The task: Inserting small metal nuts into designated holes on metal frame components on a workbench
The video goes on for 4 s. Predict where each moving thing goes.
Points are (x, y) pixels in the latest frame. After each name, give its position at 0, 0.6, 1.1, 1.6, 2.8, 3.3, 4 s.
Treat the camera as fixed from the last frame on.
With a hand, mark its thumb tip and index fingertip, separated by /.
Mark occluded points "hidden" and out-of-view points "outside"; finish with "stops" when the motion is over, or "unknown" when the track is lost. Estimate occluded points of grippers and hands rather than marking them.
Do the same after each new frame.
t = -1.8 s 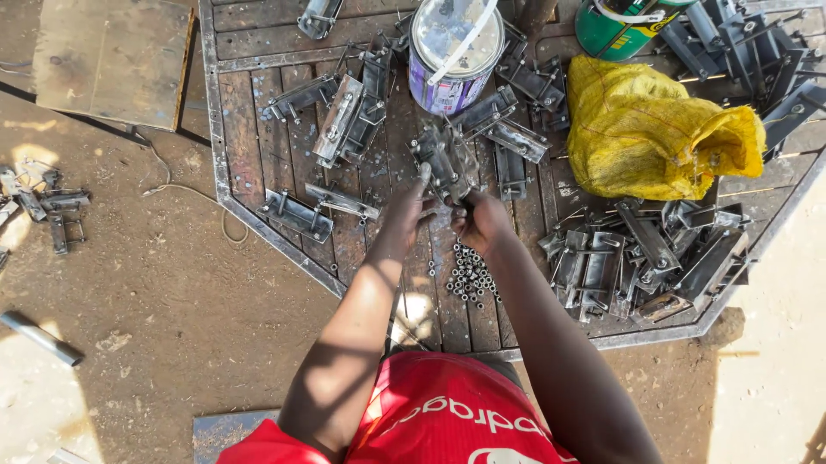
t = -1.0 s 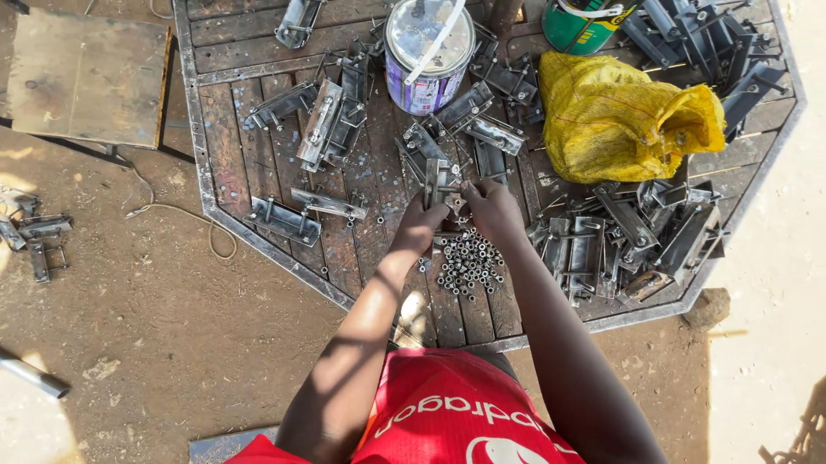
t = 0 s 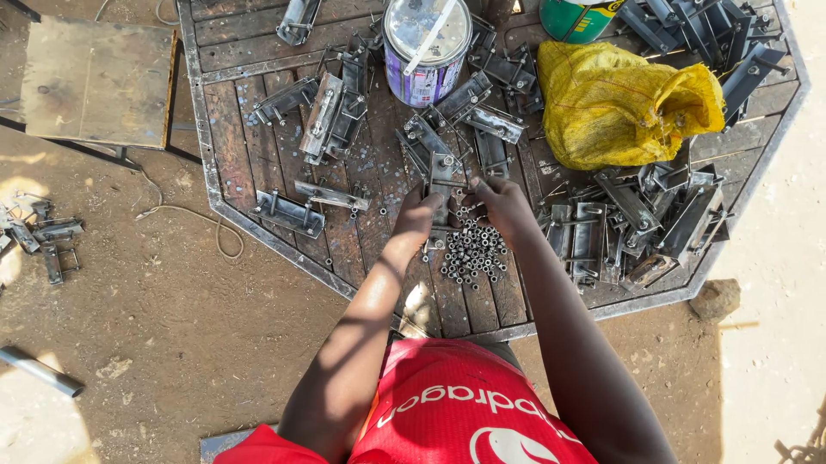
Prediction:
steel angle bracket with bolts: (441, 196) (442, 198) (444, 197) (443, 198) (440, 203) (434, 200) (421, 198)
left hand: (442, 199)/(446, 192) (454, 203)/(457, 193) (459, 197)/(450, 186) (456, 203)/(458, 194) (439, 202)/(438, 199) (447, 200)/(445, 199) (438, 191)/(429, 193)
right hand: (480, 175)/(473, 185) (480, 182)/(473, 187) (476, 183)/(475, 174) (474, 194)/(474, 185) (468, 214)/(457, 218) (464, 219)/(453, 211) (477, 216)/(466, 213)

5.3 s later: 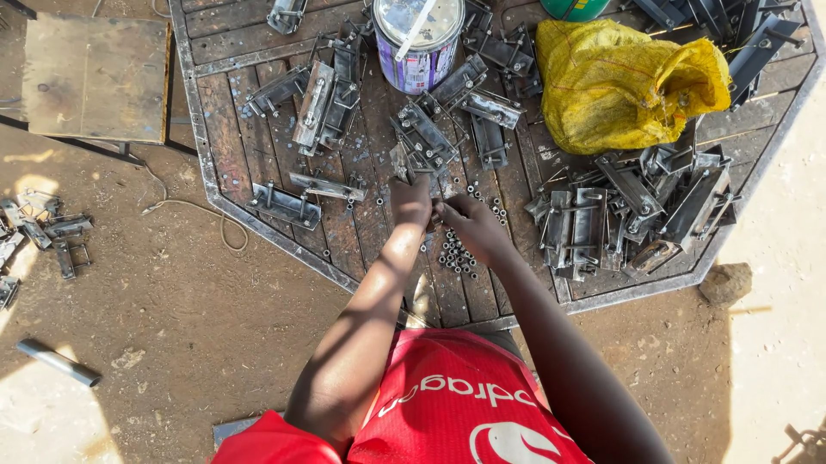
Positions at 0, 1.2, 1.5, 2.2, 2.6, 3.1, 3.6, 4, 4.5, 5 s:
steel angle bracket with bolts: (409, 182) (414, 181) (415, 183) (415, 180) (415, 180) (447, 179) (448, 180) (452, 179) (453, 183) (449, 185)
left hand: (427, 182)/(408, 181) (435, 188)/(414, 185) (437, 189)/(411, 188) (434, 191)/(421, 189) (439, 193)/(409, 185) (466, 205)/(445, 187) (466, 209)/(444, 194) (467, 210)/(447, 191) (469, 208)/(448, 192) (461, 213)/(442, 191)
right hand: (440, 214)/(436, 208) (439, 215)/(449, 216) (447, 232)/(445, 222) (446, 215)/(455, 224) (451, 220)/(455, 212) (468, 168)/(468, 169) (469, 171)/(478, 164) (480, 164)/(477, 173) (470, 181)/(481, 170) (482, 182)/(482, 186)

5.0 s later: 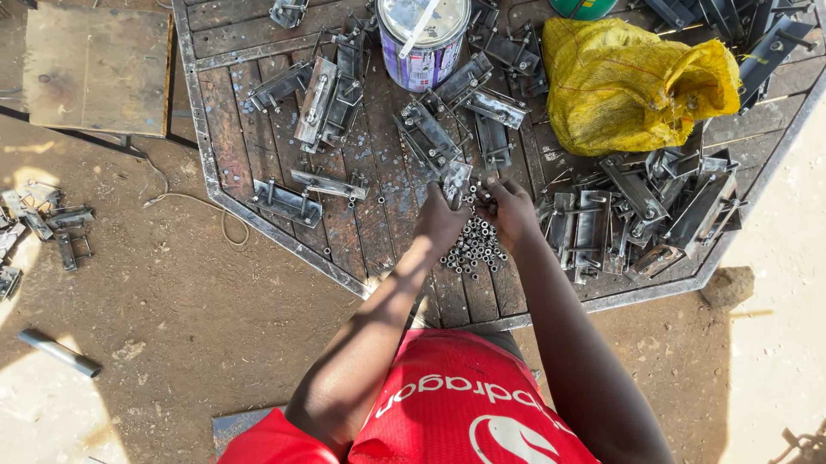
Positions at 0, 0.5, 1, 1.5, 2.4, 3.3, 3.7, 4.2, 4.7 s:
steel angle bracket with bolts: (454, 183) (432, 195) (618, 184) (684, 195) stops
steel angle bracket with bolts: (429, 130) (429, 130) (429, 130) (429, 130) (437, 134) (436, 180) stops
left hand: (466, 212)/(447, 190) (453, 208)/(420, 203) (514, 197)/(510, 202) (444, 193)/(437, 203) (402, 114)/(431, 126) (450, 170)/(435, 166) (441, 174)/(430, 172) (442, 178)/(431, 180) (443, 172)/(440, 184)
right hand: (488, 181)/(488, 185) (451, 221)/(449, 208) (585, 211)/(631, 185) (603, 179)/(627, 150) (462, 155)/(458, 154) (460, 170)/(450, 158) (477, 166)/(467, 148) (474, 175)/(465, 159) (478, 173)/(461, 174)

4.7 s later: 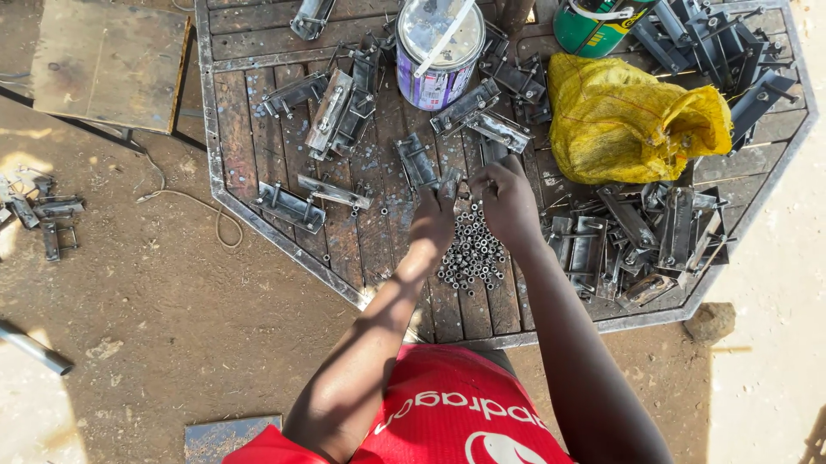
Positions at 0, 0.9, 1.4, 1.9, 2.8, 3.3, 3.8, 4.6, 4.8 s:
right hand: (486, 190)/(470, 190) (490, 180)/(496, 177) (477, 190)/(481, 179) (492, 182)/(492, 182) (486, 211)/(483, 178) (484, 212)/(477, 190) (487, 213)/(475, 199) (498, 211)/(488, 197) (496, 211)/(483, 204)

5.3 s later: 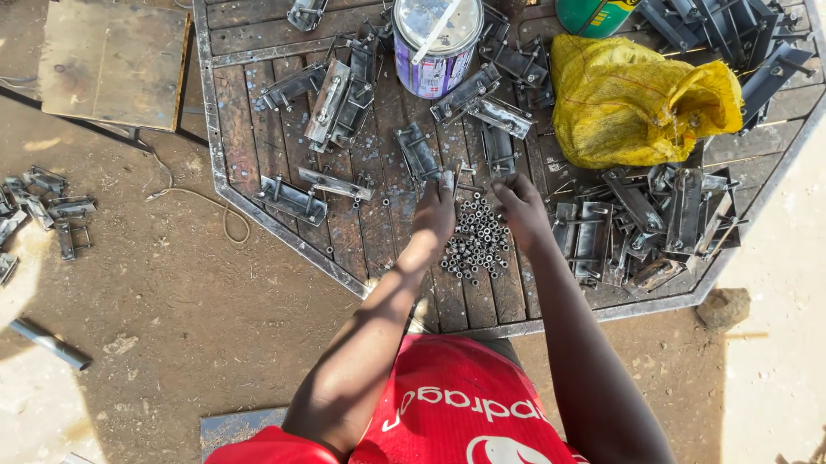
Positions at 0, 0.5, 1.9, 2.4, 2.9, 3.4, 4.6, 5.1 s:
steel angle bracket with bolts: (450, 188) (463, 194) (465, 197) (447, 199) (445, 195) stops
left hand: (447, 181)/(448, 190) (452, 184)/(461, 201) (462, 184)/(469, 189) (442, 186)/(434, 189) (436, 179)/(436, 190) (438, 185)/(438, 197) (426, 182)/(429, 189) (430, 181)/(442, 201)
right hand: (497, 191)/(491, 188) (497, 188)/(488, 197) (509, 189)/(489, 185) (479, 235)/(474, 232) (482, 223)/(469, 215) (480, 223)/(470, 213) (482, 229)/(471, 213) (484, 220)/(469, 211)

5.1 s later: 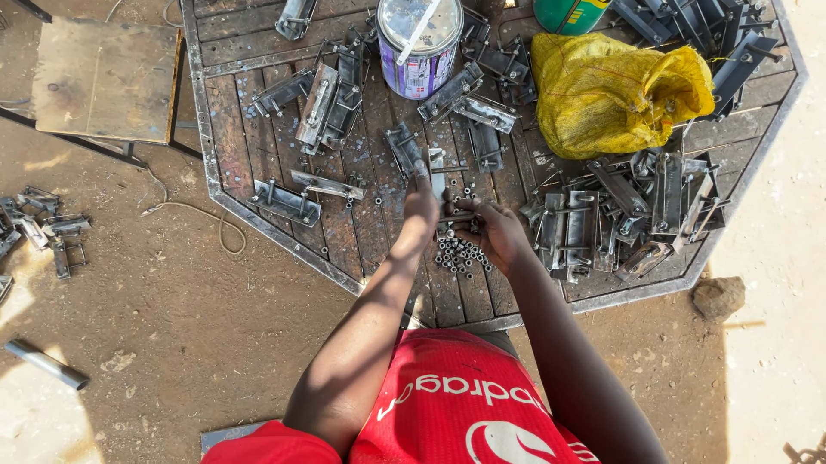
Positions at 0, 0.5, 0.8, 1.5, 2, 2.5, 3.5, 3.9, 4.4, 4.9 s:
steel angle bracket with bolts: (434, 187) (424, 194) (417, 198) (412, 196) (420, 193) (415, 192) (409, 199) (401, 198) (504, 191) (697, 167)
left hand: (420, 176)/(433, 196) (416, 178)/(425, 193) (420, 207)/(414, 218) (425, 212)/(410, 204) (423, 198)/(415, 203) (431, 198)/(418, 192) (413, 208)/(410, 206) (411, 198)/(398, 212) (531, 196)/(503, 202) (695, 166)/(668, 170)
right hand: (473, 209)/(459, 202) (447, 219)/(454, 207) (463, 227)/(464, 206) (467, 227)/(476, 218) (464, 223)/(470, 213) (465, 228)/(472, 225) (455, 230)/(447, 222) (458, 223)/(465, 211) (520, 228)/(526, 202) (681, 189)/(705, 168)

